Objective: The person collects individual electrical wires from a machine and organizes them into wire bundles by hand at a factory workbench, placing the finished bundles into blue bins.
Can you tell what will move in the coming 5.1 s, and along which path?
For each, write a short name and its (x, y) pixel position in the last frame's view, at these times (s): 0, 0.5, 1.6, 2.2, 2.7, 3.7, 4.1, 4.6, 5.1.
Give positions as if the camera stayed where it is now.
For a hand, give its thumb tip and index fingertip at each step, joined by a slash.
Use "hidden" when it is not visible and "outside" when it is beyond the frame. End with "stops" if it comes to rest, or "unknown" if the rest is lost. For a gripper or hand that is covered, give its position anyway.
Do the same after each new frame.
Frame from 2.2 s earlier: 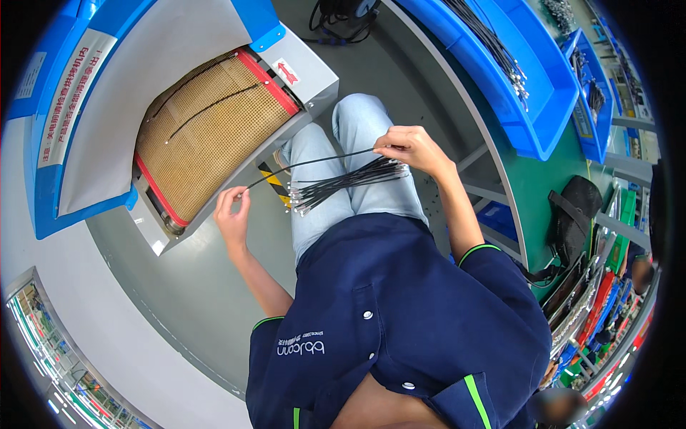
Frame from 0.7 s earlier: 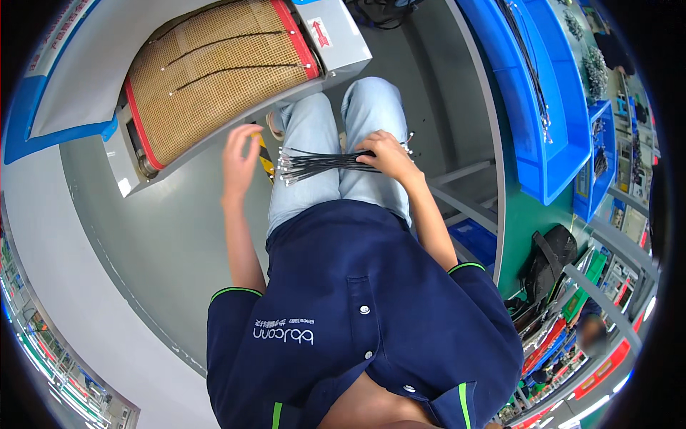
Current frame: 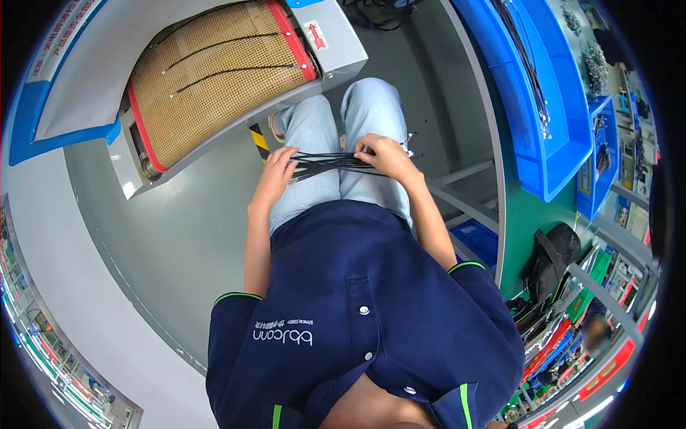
black wire with metal ends: (334, 154) (340, 149) (413, 151) (417, 181) (383, 187) (361, 188) (344, 177) (340, 175) (338, 177)
left hand: (296, 162)/(297, 149) (292, 160)/(291, 156) (382, 163)/(380, 135) (378, 213)/(376, 197) (342, 210)/(341, 205) (331, 209)/(331, 208) (294, 202)/(293, 200) (277, 203)/(276, 200) (275, 205)/(274, 203)
right hand: (358, 156)/(361, 152) (371, 150)/(367, 143) (407, 155)/(409, 148) (405, 192)/(406, 186) (355, 211)/(357, 207) (364, 208)/(363, 204) (396, 196)/(397, 192) (403, 195)/(404, 192) (404, 199)/(406, 197)

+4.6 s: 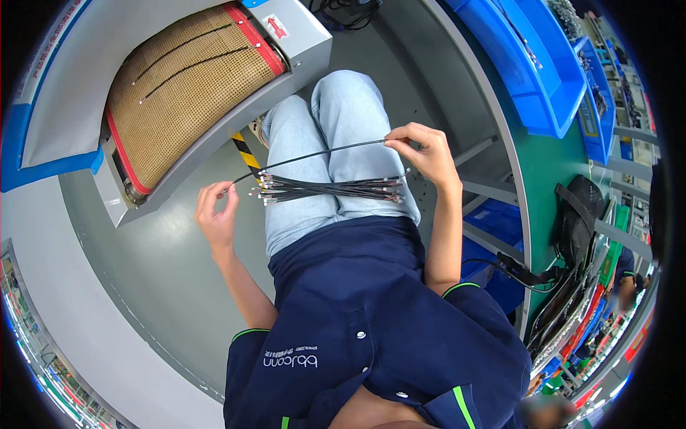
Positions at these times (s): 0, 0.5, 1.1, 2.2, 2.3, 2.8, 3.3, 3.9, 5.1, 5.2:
black wire with metal ends: (316, 153) (316, 155) (275, 127) (187, 56) stops
black wire with metal ends: hidden hidden hidden hidden hidden hidden (369, 163) (428, 154) (382, 154) (383, 155)
left hand: (231, 185)/(228, 181) (230, 188)/(226, 184) (193, 164)/(189, 160) (185, 132)/(179, 120) (220, 145)/(217, 132) (281, 182)/(273, 158) (332, 188)/(329, 169) (348, 170)/(350, 162) (323, 166)/(321, 157) (322, 163)/(320, 153)
right hand: (387, 141)/(387, 137) (389, 144)/(391, 142) (352, 114)/(357, 113) (325, 183)/(329, 174) (325, 183)/(331, 176) (339, 176)/(342, 171) (388, 164)/(387, 158) (427, 166)/(419, 157) (341, 161)/(340, 155) (339, 160)/(339, 154)

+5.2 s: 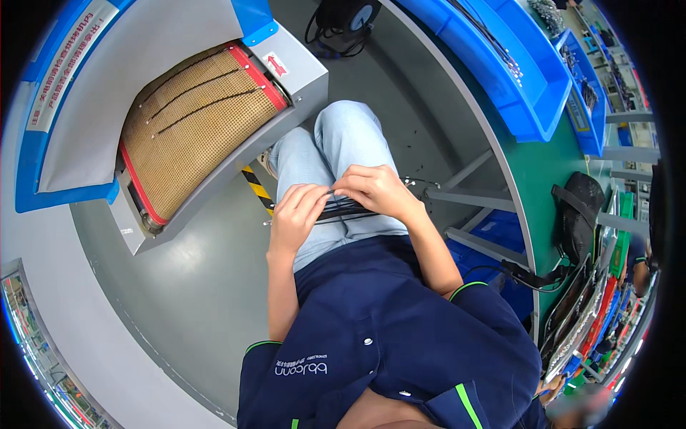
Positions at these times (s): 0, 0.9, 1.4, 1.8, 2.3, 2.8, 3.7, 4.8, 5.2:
black wire with metal ends: (375, 184) (360, 179) (330, 171) (328, 169) (323, 173) (316, 160) (307, 174) (199, 108) (205, 108)
left hand: (325, 195)/(323, 188) (313, 195)/(312, 191) (259, 207)/(253, 201) (243, 212)/(238, 207) (235, 214)/(230, 209) (238, 202)/(234, 197) (234, 208)/(230, 204) (155, 140)/(152, 140) (165, 145)/(152, 135)
right hand: (339, 192)/(339, 187) (337, 190)/(335, 183) (409, 168)/(408, 159) (415, 162)/(412, 151) (416, 154)/(417, 148) (391, 146)/(392, 140) (373, 162)/(376, 159) (250, 94)/(250, 88) (308, 155)/(307, 145)

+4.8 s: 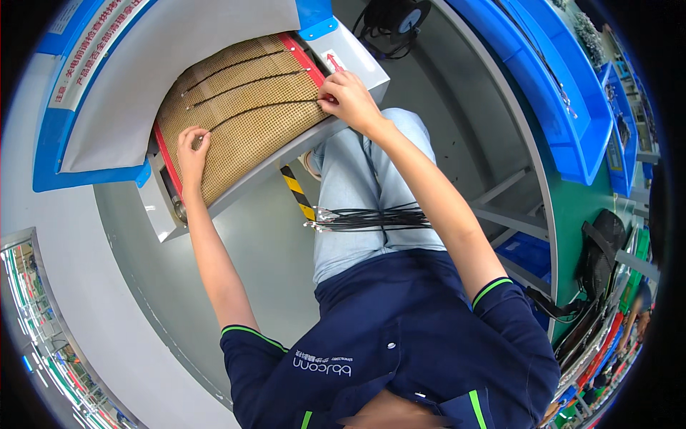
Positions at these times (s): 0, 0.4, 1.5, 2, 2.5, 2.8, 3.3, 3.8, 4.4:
black wire with metal ends: hidden hidden (415, 197) (442, 200) (440, 191) (434, 194) (430, 197) (428, 196) (394, 182)
left hand: (208, 133)/(204, 133) (223, 143)/(208, 129) (366, 221)/(363, 209) (383, 215)/(381, 210) (383, 209)/(380, 202) (379, 208)/(377, 202) (375, 209)/(376, 202) (374, 209)/(376, 205) (321, 204)/(318, 201)
right hand: (323, 101)/(324, 95) (377, 173)/(377, 163) (421, 201)/(420, 194) (404, 207)/(402, 202) (399, 208)/(396, 201) (394, 204)/(393, 199) (390, 209)/(389, 202) (399, 204)/(398, 197) (453, 182)/(452, 174)

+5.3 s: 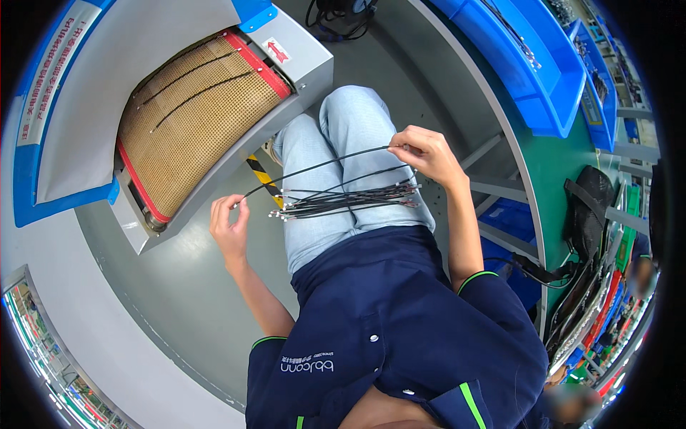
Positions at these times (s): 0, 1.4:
black wire with metal ends: (316, 165) (177, 111)
right hand: (393, 148)/(393, 144) (323, 188)/(322, 179)

